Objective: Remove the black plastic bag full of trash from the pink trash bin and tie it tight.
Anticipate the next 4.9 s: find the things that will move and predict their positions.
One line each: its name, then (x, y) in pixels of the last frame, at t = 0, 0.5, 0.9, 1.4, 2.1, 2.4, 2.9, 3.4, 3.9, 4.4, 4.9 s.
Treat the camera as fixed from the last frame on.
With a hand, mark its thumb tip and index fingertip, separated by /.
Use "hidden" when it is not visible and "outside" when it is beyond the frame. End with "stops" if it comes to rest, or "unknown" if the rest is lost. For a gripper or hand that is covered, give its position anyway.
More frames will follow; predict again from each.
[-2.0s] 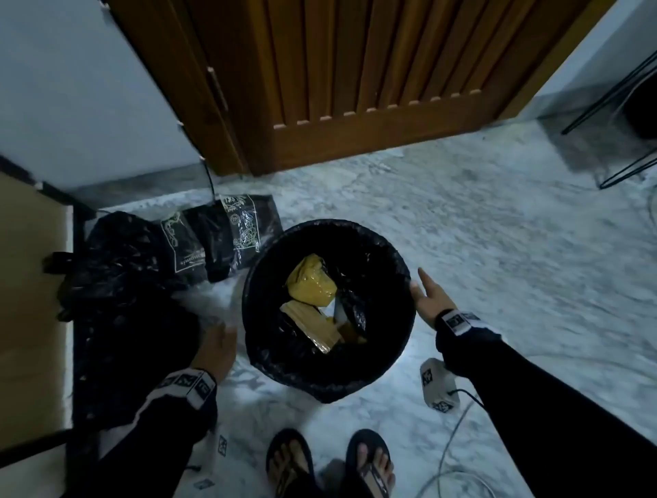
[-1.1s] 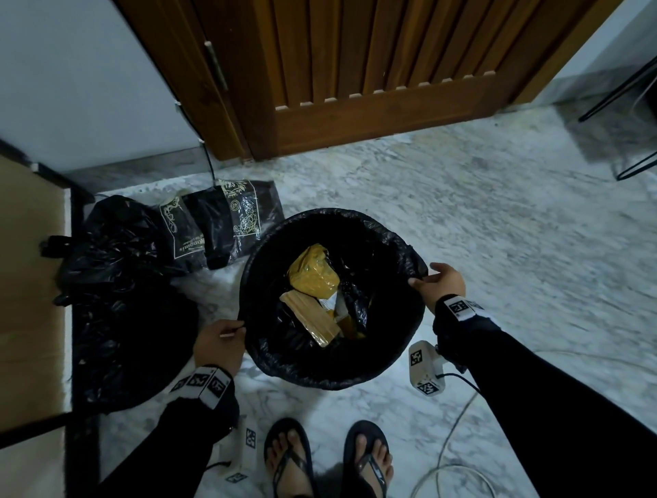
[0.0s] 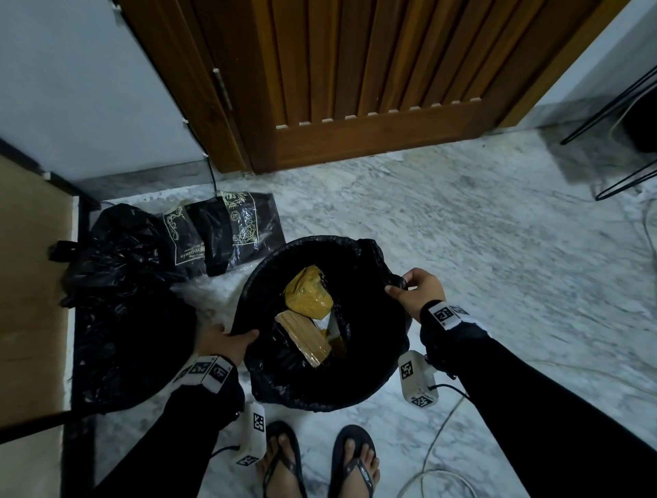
filled black trash bag: (324, 322) (323, 326) (322, 331) (333, 318) (335, 344) (329, 346) (337, 349) (344, 327) (339, 304) (344, 312) (339, 330)
left hand: (261, 328)/(235, 334) (245, 329)/(243, 336) (253, 326)/(245, 324) (247, 307)/(247, 302) (291, 339)/(260, 323) (261, 379)/(241, 332) (252, 380)/(236, 384) (277, 344)/(273, 322) (296, 288)/(294, 297) (315, 284)/(325, 300) (335, 306)/(319, 280)
right hand: (387, 286)/(402, 286) (384, 284)/(385, 286) (371, 293)/(380, 286) (399, 277)/(410, 280) (415, 305)/(421, 310) (405, 303)/(408, 306) (411, 316)/(415, 301) (390, 293)/(395, 268) (361, 271)/(362, 230) (356, 279)/(341, 259) (330, 312)/(330, 297)

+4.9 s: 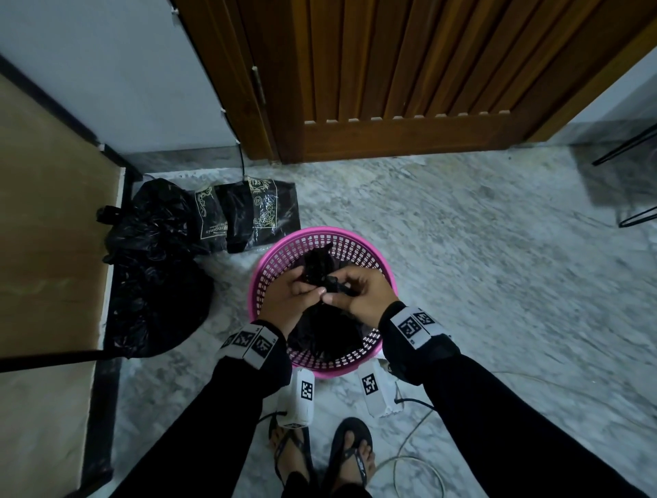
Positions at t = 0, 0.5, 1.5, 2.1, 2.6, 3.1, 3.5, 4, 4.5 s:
filled black trash bag: (326, 312) (329, 317) (333, 315) (327, 311) (329, 312) (325, 307) (323, 309) (321, 312) (303, 306)
left hand: (326, 292)/(317, 268) (334, 307)/(319, 303) (330, 298)/(320, 285) (323, 306)/(325, 302) (327, 301)/(325, 300) (275, 305)/(275, 306) (237, 319)/(238, 318) (258, 319)/(269, 314) (258, 330)/(266, 328)
right hand: (321, 296)/(322, 284) (329, 285)/(345, 280) (332, 313)/(336, 285) (342, 309)/(342, 302) (342, 300)/(347, 298) (391, 294)/(398, 287) (422, 307)/(427, 305) (412, 313)/(417, 309) (312, 334)/(302, 298)

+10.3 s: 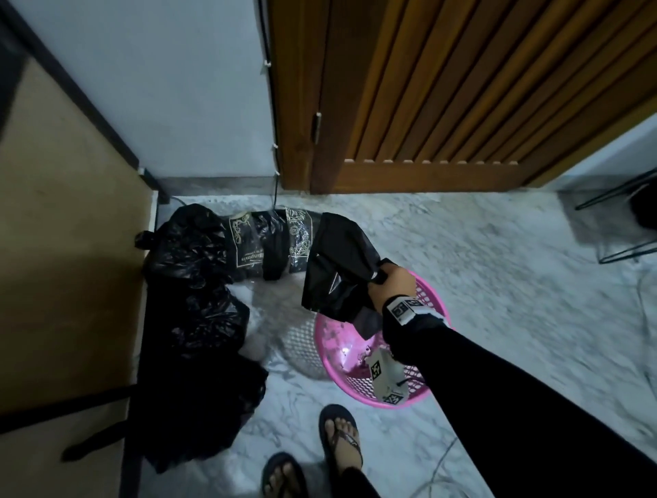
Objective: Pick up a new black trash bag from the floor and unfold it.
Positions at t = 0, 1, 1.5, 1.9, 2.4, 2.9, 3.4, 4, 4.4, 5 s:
new black trash bag: hidden hidden (410, 318) (415, 322) (397, 316) (408, 320) (426, 320) (415, 333) (419, 345) (433, 333)

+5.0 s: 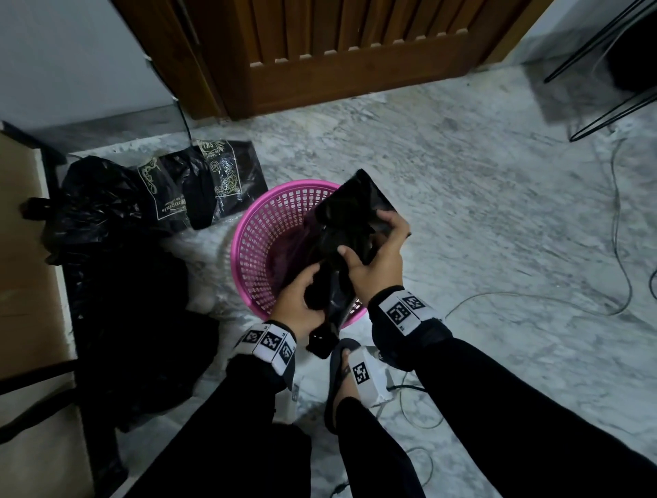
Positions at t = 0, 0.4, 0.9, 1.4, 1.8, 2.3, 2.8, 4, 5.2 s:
new black trash bag: (339, 246) (340, 251) (342, 254) (349, 252) (346, 254) (339, 260) (350, 251) (323, 254) (323, 265)
left hand: (330, 309)/(323, 262) (333, 293)/(330, 277) (357, 297)/(347, 276) (360, 290)/(359, 274) (348, 302)/(351, 258) (321, 310)/(327, 297) (323, 269)/(321, 265) (322, 273)/(321, 267) (300, 259)/(308, 255)
right hand: (344, 247)/(373, 215) (340, 252)/(357, 224) (347, 252)/(362, 226) (357, 271)/(375, 238) (348, 280)/(360, 258) (362, 258)/(368, 259) (331, 285)/(349, 245) (325, 261)/(323, 251) (357, 275)/(341, 231)

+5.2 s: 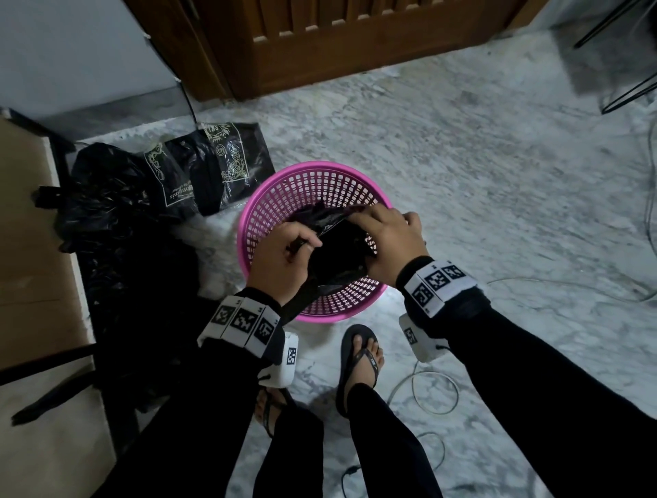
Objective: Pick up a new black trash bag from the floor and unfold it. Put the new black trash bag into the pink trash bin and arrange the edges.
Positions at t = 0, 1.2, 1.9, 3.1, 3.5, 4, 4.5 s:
new black trash bag: (331, 252) (343, 242) (326, 226) (312, 180) (317, 198) (314, 213) (313, 219)
left hand: (306, 246)/(314, 241) (303, 279)/(335, 254) (301, 261)/(268, 249) (273, 201)/(265, 166) (279, 216)/(264, 192) (273, 216)/(259, 214) (270, 245)/(256, 215)
right hand: (366, 261)/(349, 216) (388, 230)/(379, 217) (390, 217)/(383, 181) (362, 191)/(353, 150) (363, 210)/(364, 182) (358, 209)/(367, 196) (382, 221)/(382, 199)

